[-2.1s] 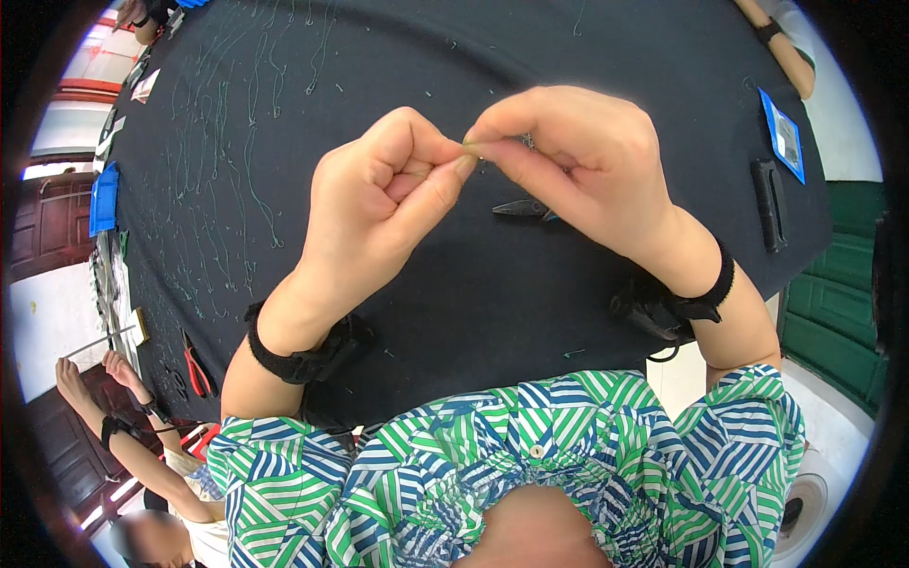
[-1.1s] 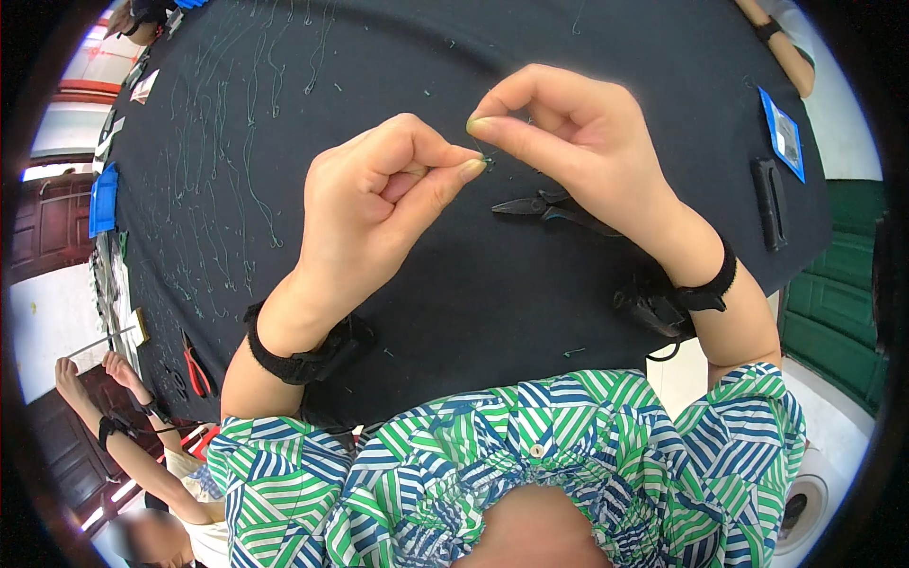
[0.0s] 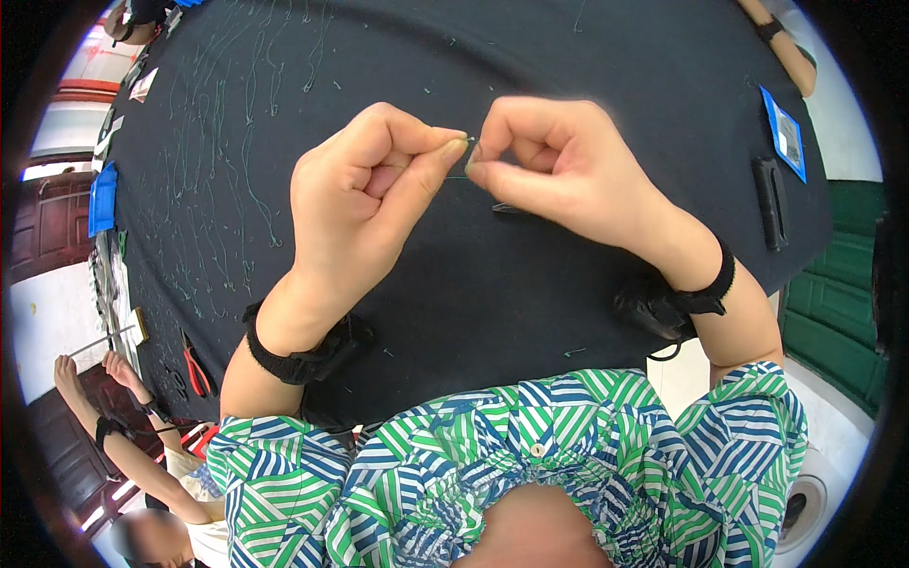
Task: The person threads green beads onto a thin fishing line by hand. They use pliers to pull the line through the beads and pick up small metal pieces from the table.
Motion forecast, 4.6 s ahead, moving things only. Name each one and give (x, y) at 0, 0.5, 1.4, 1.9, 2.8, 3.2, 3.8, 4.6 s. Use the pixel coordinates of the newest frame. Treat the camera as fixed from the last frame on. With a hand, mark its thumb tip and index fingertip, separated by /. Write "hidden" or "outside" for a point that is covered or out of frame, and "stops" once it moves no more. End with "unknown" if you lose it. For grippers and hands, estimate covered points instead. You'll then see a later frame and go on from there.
thin green fishing line: (463, 165) (478, 145) (465, 155) (477, 158) (460, 153) (458, 160) (454, 204) (432, 225)
small metal fishhook: (472, 139) (486, 161) (484, 162) (483, 163) (455, 131) (458, 133) (440, 115) (433, 127)
left hand: (451, 159)/(439, 150) (465, 179)/(446, 173) (462, 177)/(448, 171) (465, 175)/(448, 165) (439, 131)/(450, 130) (440, 132)/(451, 131) (419, 115)/(433, 113) (420, 127)/(437, 134)
right hand: (491, 177)/(492, 174) (493, 132)/(494, 121) (489, 161)/(496, 152) (479, 152)/(479, 155) (490, 160)/(499, 147) (487, 183)/(499, 171) (500, 290)/(502, 281) (583, 242)/(594, 215)

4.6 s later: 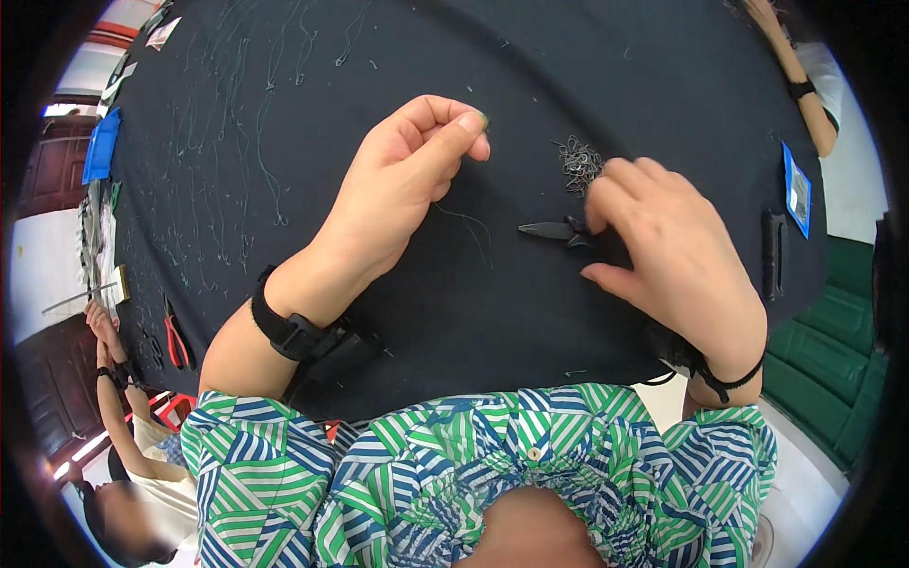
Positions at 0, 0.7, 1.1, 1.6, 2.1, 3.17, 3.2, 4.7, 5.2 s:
needle-nose pliers with black and blue handles: (572, 231) (572, 152) (577, 135) (571, 146) (572, 143) (712, 82) (714, 83) (550, 230) (551, 234)
thin green fishing line: (466, 219) (466, 215) (480, 226) (487, 224) (486, 218) (533, 82) (536, 82) (553, 114) (531, 171)
left hand: (472, 118)/(485, 129) (468, 111)/(484, 122) (472, 117)/(482, 127) (479, 122)/(484, 130) (479, 122)/(484, 131) (471, 112)/(476, 116) (472, 112)/(476, 117) (479, 125)/(481, 129) (519, 180)/(516, 178)
right hand: (604, 258)/(622, 235) (610, 189)/(614, 164) (623, 180)/(634, 161) (613, 192)/(630, 166) (610, 178)/(622, 161) (723, 103)/(733, 96) (724, 101)/(733, 93) (589, 239)/(590, 215) (550, 184)/(552, 176)

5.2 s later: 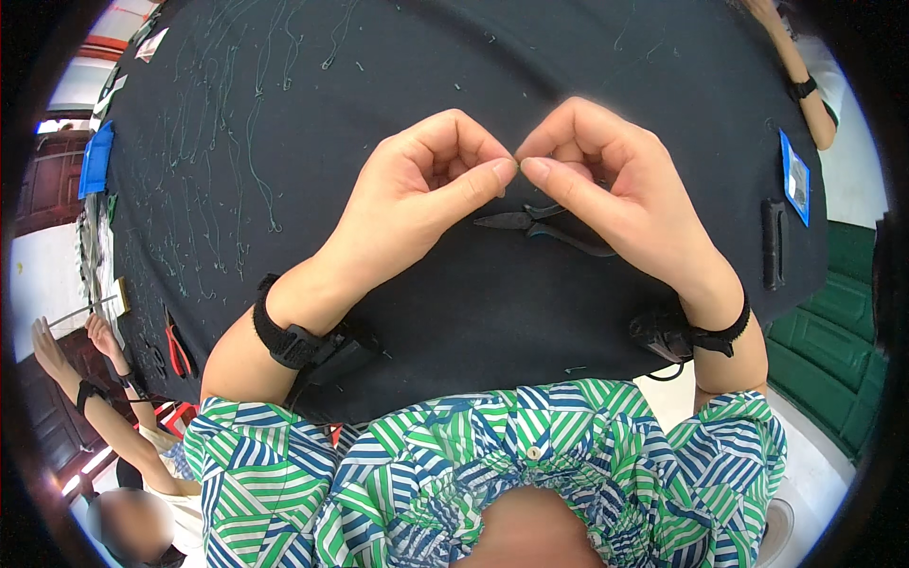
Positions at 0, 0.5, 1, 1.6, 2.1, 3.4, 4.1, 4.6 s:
right hand: (537, 172)/(540, 165) (541, 175)/(549, 178) (542, 176)/(550, 163) (546, 180)/(555, 166) stops

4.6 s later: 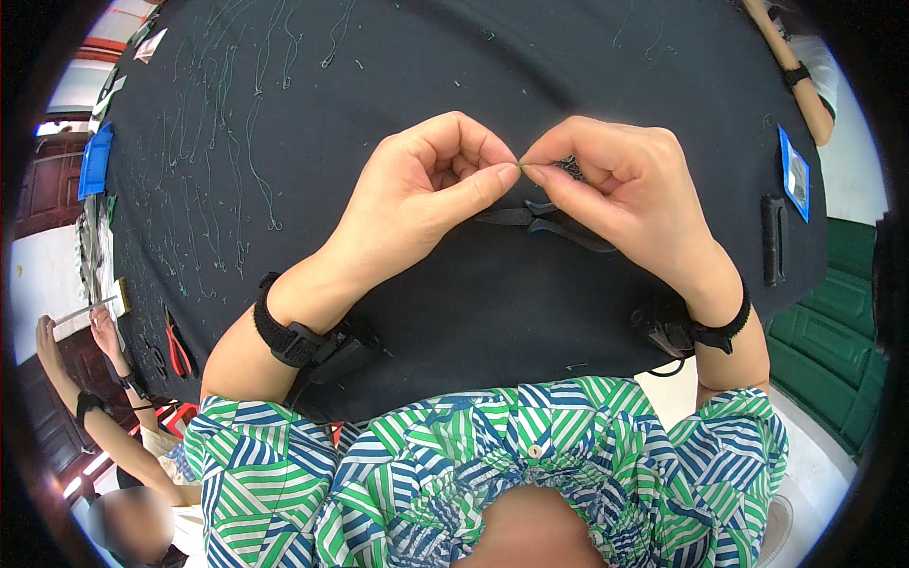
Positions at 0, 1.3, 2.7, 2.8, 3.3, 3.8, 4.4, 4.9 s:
thin green fishing line: (520, 166) (672, 94) (697, 139) (691, 141) (707, 123) (573, 156) (577, 142) (579, 142)
small metal fishhook: hidden hidden hidden hidden (612, 172) (572, 154) (567, 140) (569, 137)
left hand: (508, 181)/(505, 167) (545, 118)/(548, 128) (632, 151)/(625, 157) (630, 150)/(624, 154) (598, 161)/(597, 165) (562, 153)/(557, 144) (553, 133)/(560, 112) (554, 123)/(561, 102)
right hand: (547, 176)/(548, 164) (779, 101)/(797, 116) unknown

